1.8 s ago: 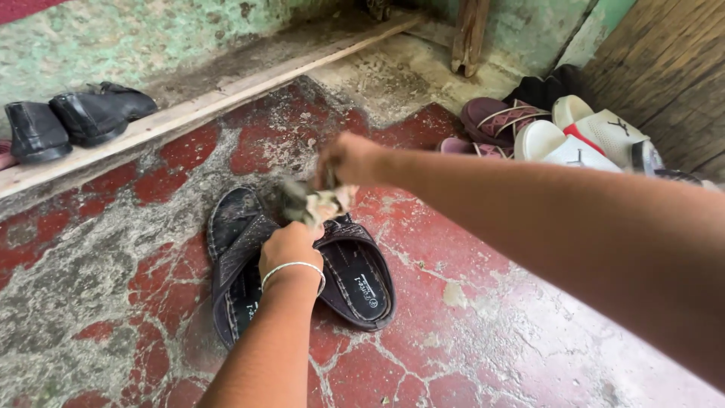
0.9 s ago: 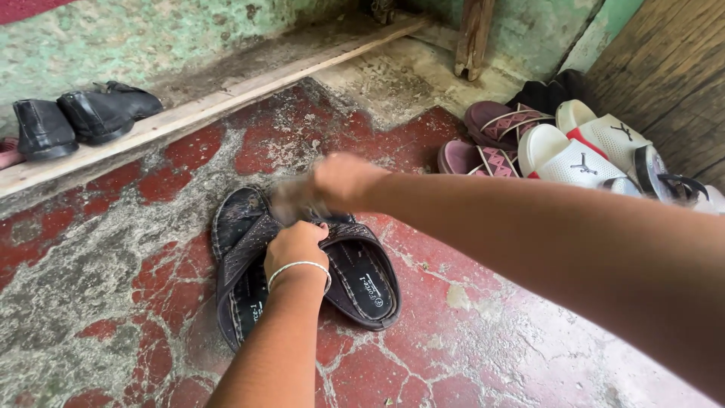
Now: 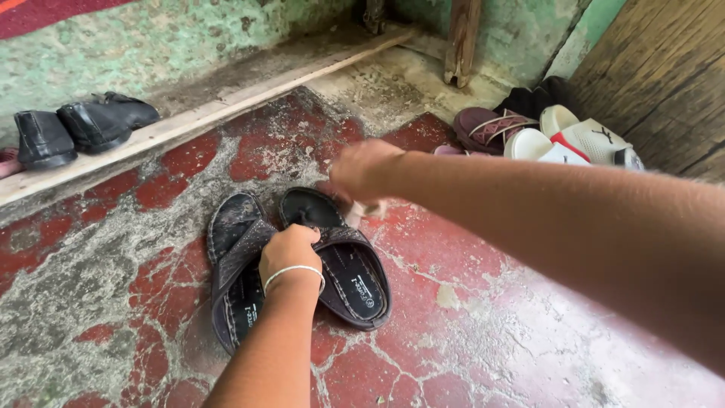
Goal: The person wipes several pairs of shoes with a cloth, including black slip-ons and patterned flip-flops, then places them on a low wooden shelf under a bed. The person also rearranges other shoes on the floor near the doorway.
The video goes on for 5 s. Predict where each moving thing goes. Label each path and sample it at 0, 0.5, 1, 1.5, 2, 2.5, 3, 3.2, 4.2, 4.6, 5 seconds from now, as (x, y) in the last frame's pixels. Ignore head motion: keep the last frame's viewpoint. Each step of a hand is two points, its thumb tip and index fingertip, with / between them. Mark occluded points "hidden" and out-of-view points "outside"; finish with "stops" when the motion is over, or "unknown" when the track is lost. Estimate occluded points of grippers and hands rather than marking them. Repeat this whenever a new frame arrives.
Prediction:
beige cleaning cloth: (362, 210) (340, 221) (344, 191) (369, 210) (357, 220) (373, 240) (383, 252) (386, 250) (388, 208) (385, 174) (357, 180)
black sandal with woven strap: (338, 258) (339, 260) (362, 244) (352, 244) (356, 242) (357, 236) (365, 236) (359, 237) (358, 234) (367, 234) (354, 231)
left hand: (311, 240)/(309, 233) (312, 251)/(315, 232) (343, 230)/(328, 232) (328, 255)/(341, 215) (331, 255)/(321, 222) (327, 258)/(319, 214) (365, 277)/(352, 197) (364, 276)/(354, 211) (378, 280)/(354, 222) (401, 271)/(361, 219) (333, 210)/(332, 206)
right hand: (378, 214)/(364, 204) (352, 215)/(348, 216) (364, 194)/(355, 202) (385, 245)/(358, 235) (372, 245)/(353, 245) (389, 236)/(366, 246) (394, 255)/(362, 240) (386, 258)/(382, 245) (398, 199)/(384, 198) (398, 188)/(385, 173) (370, 185)/(359, 171)

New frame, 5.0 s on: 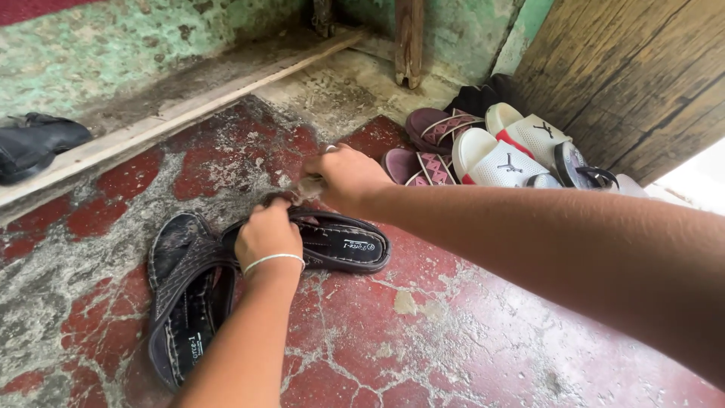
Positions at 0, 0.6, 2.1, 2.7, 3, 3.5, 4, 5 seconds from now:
beige cleaning cloth: (304, 190) (335, 201) (343, 228) (395, 177) (355, 162) (309, 185) (314, 205) (349, 292)
black sandal with woven strap: (310, 240) (318, 244) (318, 243) (334, 235) (326, 243) (321, 244) (325, 244) (305, 239)
left hand: (287, 221)/(285, 218) (293, 230)/(291, 219) (313, 257)/(308, 236) (331, 247)/(313, 232) (317, 225)/(308, 235) (309, 232)/(303, 241) (308, 232)/(300, 240) (292, 242)/(292, 246)
right hand: (317, 194)/(306, 181) (352, 205)/(325, 197) (383, 252)/(375, 247) (413, 188)/(400, 175) (380, 169)/(348, 146) (333, 193)/(306, 172) (344, 213)/(313, 196) (362, 291)/(331, 293)

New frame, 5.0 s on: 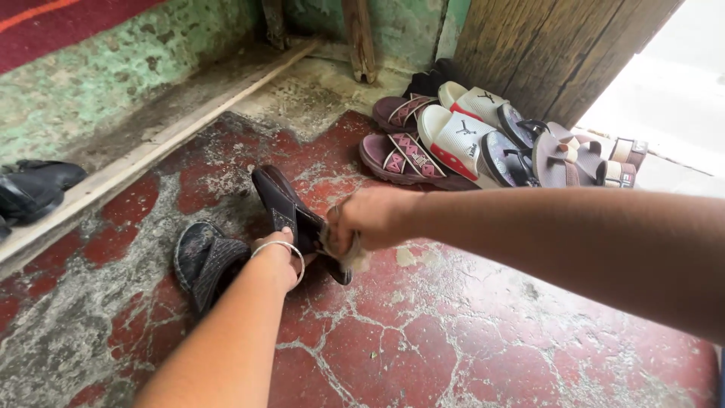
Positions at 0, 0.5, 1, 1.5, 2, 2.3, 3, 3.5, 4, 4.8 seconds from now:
beige cleaning cloth: (349, 247) (355, 197) (373, 182) (365, 157) (374, 216) (303, 209) (361, 216) (349, 219) (384, 210) (333, 205)
black sandal with woven strap: (298, 223) (304, 213) (333, 219) (336, 210) (320, 233) (311, 235) (311, 231) (315, 232) (313, 232) (296, 236)
left hand: (287, 228)/(288, 232) (300, 214)/(296, 207) (326, 214)/(313, 210) (341, 222)/(323, 199) (309, 251)/(304, 235) (314, 247)/(301, 244) (309, 241)/(300, 238) (306, 250)/(297, 230) (307, 244)/(297, 228) (295, 223)/(285, 233)
right hand: (360, 243)/(334, 252) (363, 192)/(352, 206) (388, 176)/(368, 180) (379, 161)/(356, 159) (392, 213)/(366, 217) (320, 207)/(301, 204) (382, 212)/(351, 215) (355, 212)/(339, 209) (379, 205)/(355, 196) (351, 199)/(317, 201)

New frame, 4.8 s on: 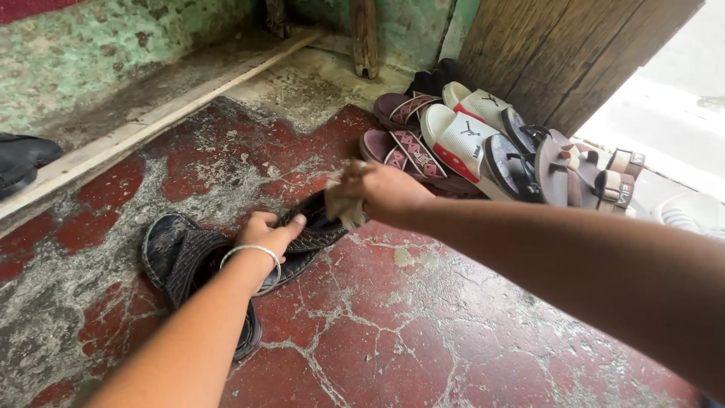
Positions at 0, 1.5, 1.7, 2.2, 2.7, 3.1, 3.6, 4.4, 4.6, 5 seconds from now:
beige cleaning cloth: (343, 203) (319, 195) (290, 223) (361, 207) (351, 192) (336, 182) (258, 214) (181, 228) (207, 245) (181, 238)
black sandal with woven strap: (305, 235) (295, 235) (300, 226) (308, 211) (323, 190) (311, 188) stops
black sandal with woven strap: (196, 275) (196, 275) (196, 275) (196, 275) (196, 275) (209, 279) (247, 297) (246, 306) (245, 310) (247, 316)
left hand: (298, 219)/(286, 229) (284, 291)/(268, 204) (287, 292)/(272, 212) (283, 214)/(289, 178) (325, 227)/(310, 182) (242, 239)/(232, 203) (235, 300)/(234, 260) (228, 307)/(210, 277) (224, 305)/(203, 283) (224, 309)/(195, 280)
right hand: (362, 198)/(327, 198) (335, 187)/(318, 187) (326, 247)/(297, 259) (367, 206)/(360, 208) (374, 191)/(354, 187) (357, 184)/(341, 170) (265, 222)/(254, 198) (227, 225)/(195, 231) (231, 240)/(215, 231) (223, 240)/(199, 231)

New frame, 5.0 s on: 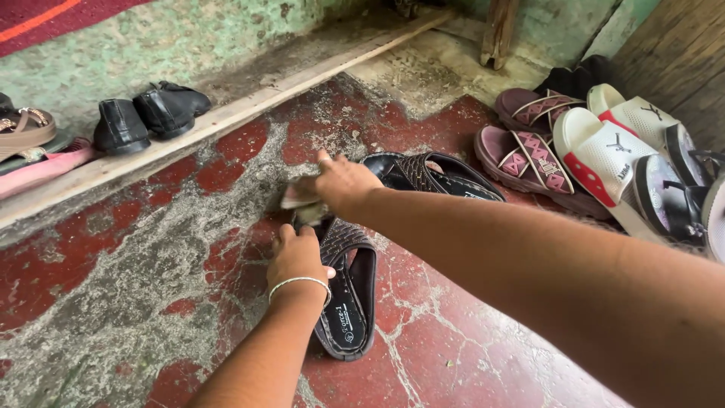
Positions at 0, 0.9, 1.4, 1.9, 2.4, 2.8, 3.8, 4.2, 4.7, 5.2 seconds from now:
beige cleaning cloth: (304, 199) (336, 178) (328, 202) (325, 208) (381, 235) (345, 177) (354, 243) (376, 251) (366, 244) (363, 233)
black sandal with woven strap: (339, 283) (331, 269) (332, 272) (333, 271) (337, 273) (341, 272) (348, 255) (356, 253) (360, 259) (354, 255)
left hand: (329, 272)/(309, 240) (329, 244)/(305, 240) (306, 250)/(292, 188) (339, 236)/(314, 227) (331, 256)/(308, 232) (337, 242)/(312, 222) (317, 235)/(315, 221) (326, 240)/(323, 220) (344, 237)/(334, 216) (313, 261)/(334, 203)
right hand: (338, 209)/(318, 196) (355, 194)/(348, 184) (351, 235)/(328, 212) (360, 230)/(333, 219) (367, 230)/(373, 234) (358, 200)/(339, 197) (373, 243)/(356, 247) (383, 242)/(377, 245) (391, 241)/(362, 241) (384, 269)/(349, 247)

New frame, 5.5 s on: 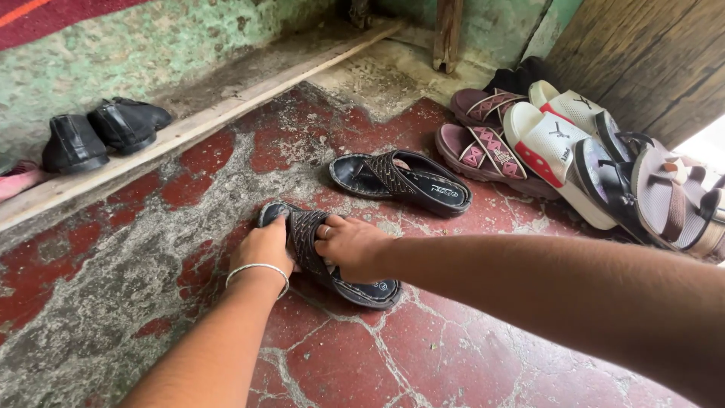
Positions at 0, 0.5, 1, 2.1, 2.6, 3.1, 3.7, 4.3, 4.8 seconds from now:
beige cleaning cloth: (330, 265) (337, 276) (339, 255) (380, 196) (375, 183) (382, 187) (349, 235) (330, 227) (349, 251)
black sandal with woven strap: (326, 257) (326, 257) (331, 257) (335, 254) (343, 269) (347, 266) (331, 255) (323, 247) (326, 248)
left hand: (284, 259)/(279, 214) (295, 272)/(282, 232) (311, 286)/(315, 204) (352, 220)/(316, 224) (329, 241)/(327, 248) (332, 241)/(330, 249) (305, 285)/(316, 235) (294, 287)/(299, 226) (293, 284)/(300, 225)
right hand: (347, 266)/(321, 249) (356, 264)/(323, 266) (365, 250)/(347, 249) (395, 203)/(370, 196) (403, 211)/(362, 212) (403, 204)/(365, 201) (376, 234)/(336, 241) (365, 255)/(325, 256) (363, 251)/(352, 271)

